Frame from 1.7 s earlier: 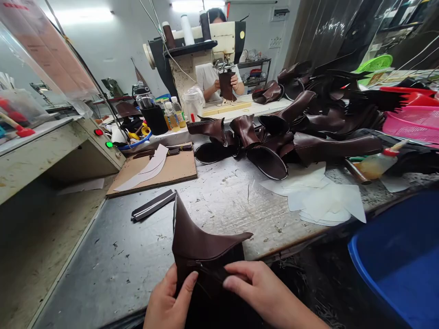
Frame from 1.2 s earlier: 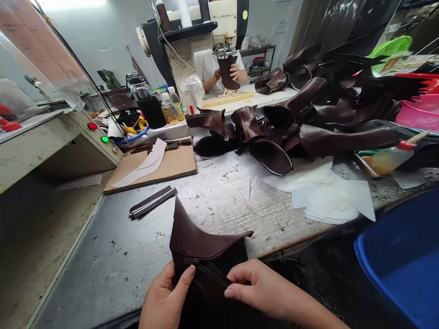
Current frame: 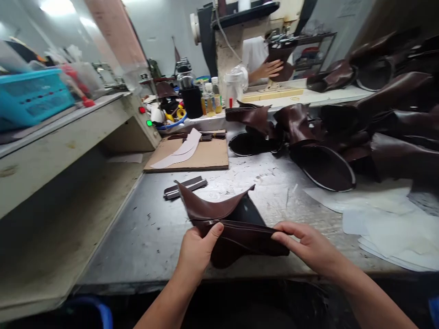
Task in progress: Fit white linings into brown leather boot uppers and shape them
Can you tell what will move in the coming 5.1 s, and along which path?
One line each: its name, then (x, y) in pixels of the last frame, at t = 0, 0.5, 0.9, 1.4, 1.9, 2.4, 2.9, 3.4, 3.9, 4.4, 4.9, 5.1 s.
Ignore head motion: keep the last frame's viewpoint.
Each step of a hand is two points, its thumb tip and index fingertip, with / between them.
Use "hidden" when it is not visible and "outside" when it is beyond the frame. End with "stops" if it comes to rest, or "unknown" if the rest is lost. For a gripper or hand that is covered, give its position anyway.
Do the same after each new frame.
brown leather boot upper: (228, 228) (231, 246) (231, 246) (231, 246) (231, 246) (231, 246) (228, 238) (230, 253) (239, 255) (217, 238) (205, 244) (212, 240)
black fabric boot lining: hidden outside outside outside outside (156, 305) (235, 231) (263, 243) (276, 262) (242, 247) (208, 251) (207, 234)
left hand: (221, 223)/(222, 228) outside outside outside (107, 318)/(112, 320) (159, 314)/(165, 283) (211, 253)/(219, 242) (200, 224)/(207, 216) (226, 225)/(224, 234) (200, 223)/(204, 229) outside (188, 277)/(187, 291)

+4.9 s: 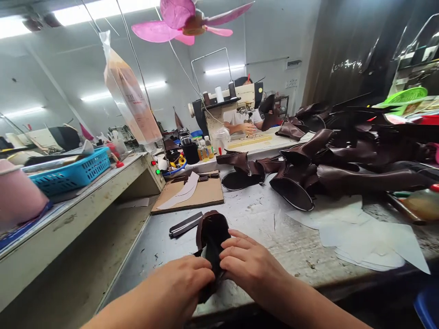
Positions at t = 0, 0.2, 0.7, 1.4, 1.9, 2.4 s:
brown leather boot upper: (211, 251) (216, 251) (237, 237) (250, 246) (269, 265) (285, 271)
black fabric boot lining: (213, 251) (212, 244) (237, 225) (250, 225) (269, 238) (286, 237)
left hand: (206, 296)/(222, 295) (202, 281)/(202, 291) (223, 250)/(227, 263) (238, 259)/(235, 278) (246, 274)/(247, 299) (273, 271)/(281, 278)
right hand: (223, 267)/(224, 278) (218, 262)/(220, 272) (231, 262)/(240, 270) (247, 256)/(249, 258) (270, 270)/(255, 234) (307, 272)/(306, 279)

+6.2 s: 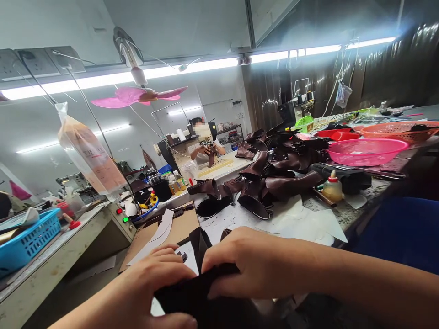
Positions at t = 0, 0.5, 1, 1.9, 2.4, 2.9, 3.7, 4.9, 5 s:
brown leather boot upper: (206, 302) (211, 306) (213, 299) (204, 292) (192, 280) (195, 281) (189, 282) stops
black fabric boot lining: (195, 286) (208, 275) (206, 272) (190, 244) (187, 241) (189, 237) (186, 236) (188, 246) (187, 246)
left hand: (189, 317)/(199, 295) (203, 290)/(210, 294) (204, 291)/(210, 294) (206, 275)/(205, 286) (198, 269)/(194, 274) (192, 271)/(201, 273) (188, 270)/(191, 284) (191, 265)/(196, 275) (190, 266)/(195, 275)
right hand: (214, 300)/(199, 287) (217, 284)/(210, 283) (219, 282)/(203, 267) (218, 268)/(207, 260) (209, 262)/(204, 247) (206, 275)/(192, 250) (201, 272)/(193, 242) (201, 267)/(196, 244) (202, 264)/(202, 257)

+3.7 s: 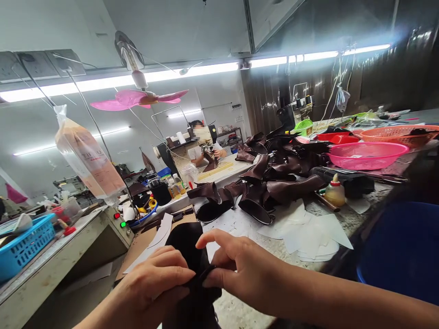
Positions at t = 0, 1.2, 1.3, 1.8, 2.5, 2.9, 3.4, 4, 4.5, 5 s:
brown leather boot upper: (192, 297) (193, 296) (193, 297) (193, 299) (202, 307) (207, 303) (205, 311) (208, 312) (199, 310) (198, 309)
black fabric boot lining: (189, 245) (190, 256) (189, 257) (185, 254) (197, 257) (200, 250) (196, 253) (197, 252) (201, 260) (219, 273)
left hand: (191, 283)/(193, 300) (194, 278)/(199, 289) (193, 279)/(198, 289) (194, 287)/(206, 281) (195, 277)/(196, 275) (196, 284)/(196, 285) (195, 294)/(196, 302) (197, 278)/(200, 274) (193, 262)/(196, 261) (188, 268)/(191, 267)
right hand: (205, 286)/(195, 252) (205, 280)/(199, 255) (205, 276)/(206, 268) (203, 282)/(206, 279) (204, 289)/(192, 247) (206, 279)/(208, 276) (206, 279)/(212, 281) (204, 288)/(208, 285) outside/(211, 312) outside/(220, 319)

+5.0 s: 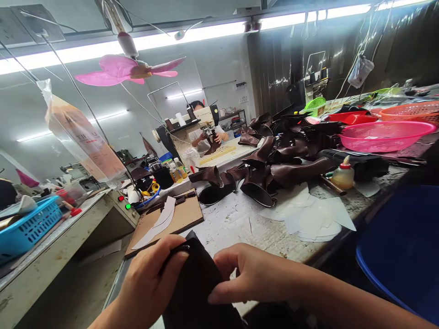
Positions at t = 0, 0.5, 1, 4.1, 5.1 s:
brown leather boot upper: (194, 288) (196, 291) (213, 263) (221, 252) (219, 236)
black fabric boot lining: (217, 252) (230, 259) (239, 264) (250, 256) (219, 257)
left hand: (183, 250)/(187, 248) (191, 233)/(192, 236) (190, 237)/(193, 250) (196, 232)/(197, 241) (196, 259)/(201, 244)
right hand: (215, 308)/(216, 296) (215, 327)/(216, 317) (247, 276)/(254, 288) (211, 287)/(210, 282) (219, 241)/(222, 245)

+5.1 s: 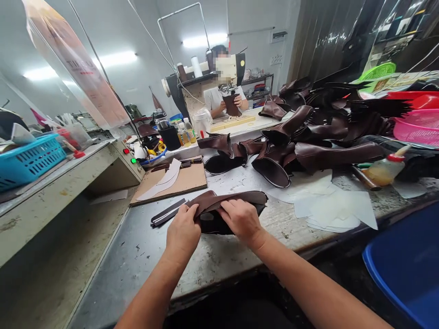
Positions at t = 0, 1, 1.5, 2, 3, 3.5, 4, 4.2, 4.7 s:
brown leather boot upper: (219, 203) (221, 224) (220, 224) (222, 225) (221, 225) (220, 227) (235, 197) (236, 205) (235, 200)
black fabric boot lining: (216, 222) (236, 248) (224, 248) (226, 248) (232, 248) (235, 248) (227, 212) (233, 222) (248, 215)
left hand: (193, 219)/(199, 207) (196, 235)/(194, 219) (195, 246)/(192, 227) (197, 247)/(194, 227) (195, 237)/(192, 222) (189, 235)/(191, 216) (205, 214)/(209, 192) (206, 217)/(218, 198) (219, 198)/(228, 197)
right hand: (219, 207)/(221, 212) (241, 274)/(231, 273) (237, 243)/(226, 242) (243, 246)/(237, 243) (239, 247)/(225, 249) (247, 267)/(241, 266) (240, 212)/(239, 217) (241, 199)/(243, 204) (244, 186)/(247, 188)

